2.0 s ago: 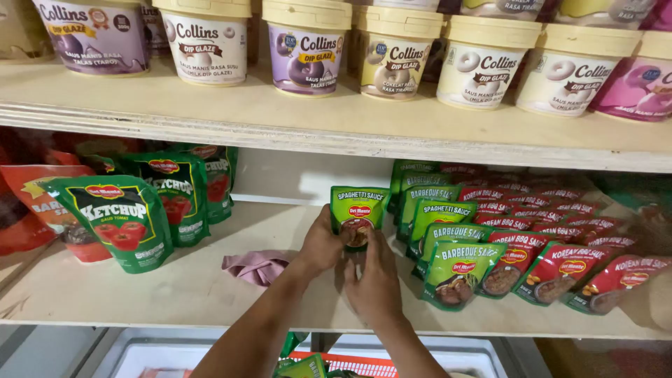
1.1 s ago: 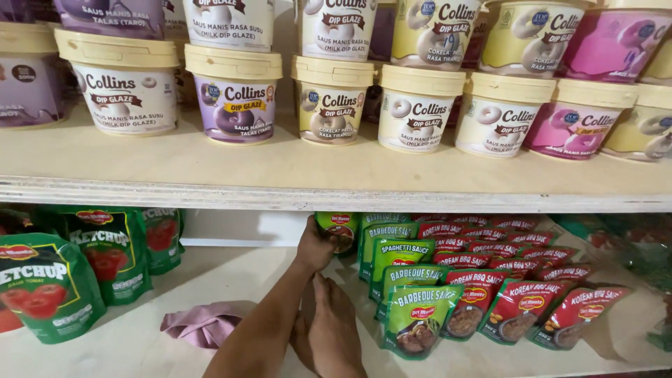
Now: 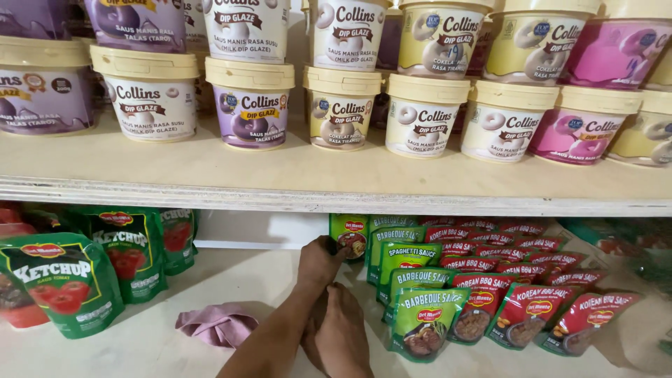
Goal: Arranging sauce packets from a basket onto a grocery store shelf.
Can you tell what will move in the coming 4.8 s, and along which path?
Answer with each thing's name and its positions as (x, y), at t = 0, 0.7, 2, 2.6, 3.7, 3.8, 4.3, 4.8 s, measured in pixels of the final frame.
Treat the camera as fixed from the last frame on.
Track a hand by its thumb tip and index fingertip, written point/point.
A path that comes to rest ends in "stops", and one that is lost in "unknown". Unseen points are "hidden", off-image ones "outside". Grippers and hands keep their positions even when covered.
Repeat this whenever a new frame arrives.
green spaghetti sauce pouch: (350, 235) (359, 217) stops
left hand: (348, 249)/(335, 247) (342, 256)/(321, 238) outside outside outside outside outside outside
right hand: (308, 318)/(332, 281) (318, 306)/(326, 295) outside outside outside outside outside outside/(353, 372)

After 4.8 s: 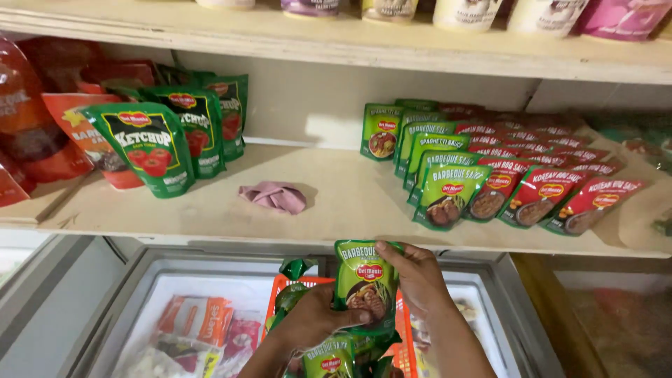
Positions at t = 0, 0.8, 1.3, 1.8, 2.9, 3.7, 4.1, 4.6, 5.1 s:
green barbeque sauce pouch: (366, 281) (356, 174) (369, 144) (380, 141) (383, 142) (392, 139) stops
green barbeque sauce pouch: (330, 360) (330, 360) (330, 360) (330, 360) (330, 360) (330, 360) (344, 366) (343, 325) (340, 326)
left hand: (367, 317)/(368, 298) (351, 193)/(342, 180) (360, 156)/(352, 147) (375, 154)/(365, 146) (379, 165)/(365, 149) (352, 282)/(355, 271) (334, 344)/(328, 346) (344, 318)/(354, 324) (348, 325)/(349, 325)
right hand: (381, 245)/(375, 239) (359, 207)/(402, 177) (348, 221)/(362, 197) (346, 223)/(360, 199) (346, 221)/(361, 197) (354, 295)/(361, 273) (356, 342)/(360, 340) (366, 329)/(366, 297) (364, 355)/(348, 326)

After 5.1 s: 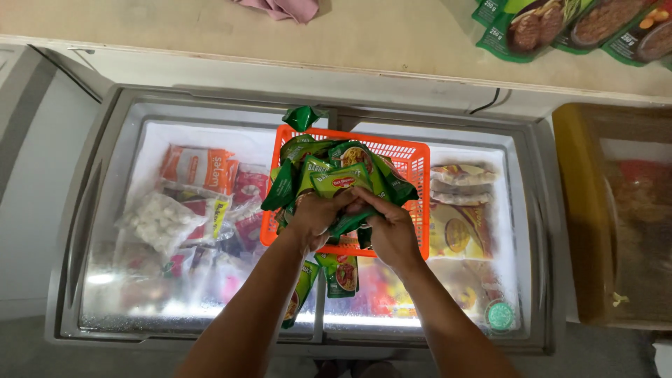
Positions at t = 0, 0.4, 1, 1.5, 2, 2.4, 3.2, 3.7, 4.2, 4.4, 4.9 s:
green barbeque sauce pouch: (344, 192) (348, 181) (355, 173) (352, 175) (354, 209) (363, 216) (402, 90) outside outside outside outside
left hand: (354, 191)/(355, 190) (358, 184)/(362, 182) (359, 172)/(365, 168) (346, 161)/(353, 168) (351, 177)/(357, 191) (361, 193)/(371, 202) (403, 139)/(404, 112) outside outside outside outside
right hand: (368, 221)/(354, 192) (370, 218)/(366, 189) (381, 208)/(383, 187) (373, 207)/(364, 210) (386, 178)/(374, 178) (391, 182)/(382, 183) (454, 61)/(438, 59) (409, 54)/outside (391, 64)/(413, 28) stops

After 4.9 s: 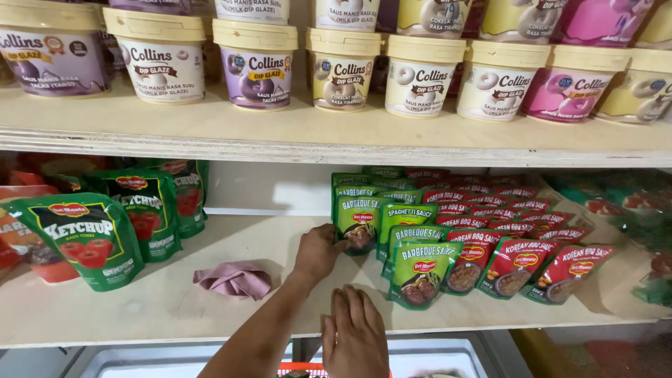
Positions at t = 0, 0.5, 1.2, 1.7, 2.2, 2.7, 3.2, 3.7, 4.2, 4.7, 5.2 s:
left hand: (349, 245)/(338, 241) (351, 244)/(342, 243) (352, 257)/(343, 240) outside outside outside outside outside outside outside outside
right hand: (327, 319)/(339, 290) (328, 319)/(339, 291) (328, 320)/(339, 292) outside outside outside outside outside outside outside outside

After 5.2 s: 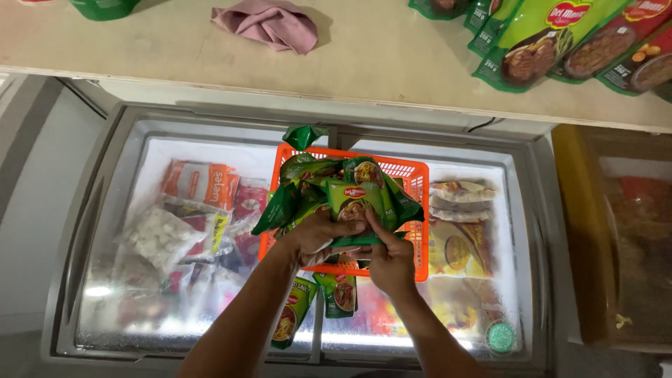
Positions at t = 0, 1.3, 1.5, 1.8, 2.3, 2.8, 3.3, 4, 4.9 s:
green barbeque sauce pouch: (357, 209) (391, 184) (397, 112) (408, 35) (446, 0) outside outside (456, 2) (457, 17)
green spaghetti sauce pouch: (365, 172) (365, 172) (365, 172) (365, 172) hidden hidden hidden hidden (373, 194)
left hand: (361, 226)/(364, 215) (391, 222)/(396, 200) (410, 151)/(409, 129) (413, 66)/(412, 47) (440, 29)/outside (435, 29)/(416, 8) (437, 33)/(417, 24) (439, 31)/(423, 17) (357, 197)/(342, 175)
right hand: (376, 240)/(370, 213) (411, 145)/(405, 137) (446, 94)/(442, 83) (415, 105)/(461, 59) (388, 134)/(432, 77) (376, 138)/(415, 86) (371, 139)/(412, 90) (373, 134)/(414, 88) (382, 204)/(397, 181)

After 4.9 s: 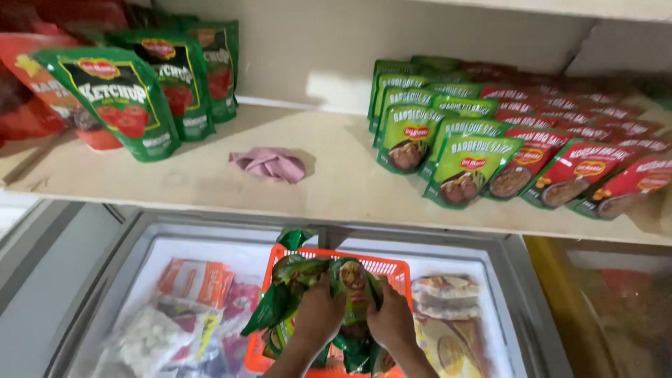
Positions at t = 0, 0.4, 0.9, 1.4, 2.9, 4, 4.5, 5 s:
green spaghetti sauce pouch: (354, 292) (350, 286) (348, 284) (338, 300) (375, 230) (406, 147) stops
left hand: (344, 294)/(330, 273) (361, 295)/(344, 285) (363, 306)/(356, 274) (351, 307)/(355, 303) (376, 262)/(379, 237) (396, 172)/(381, 152) (396, 167)/(383, 157) (389, 185)/(370, 155)
right hand: (368, 300)/(381, 277) (361, 325)/(364, 287) (389, 276)/(378, 283) (353, 326)/(353, 295) (412, 206)/(400, 199) (388, 223)/(406, 190) (386, 227)/(407, 192) (413, 227)/(421, 219)

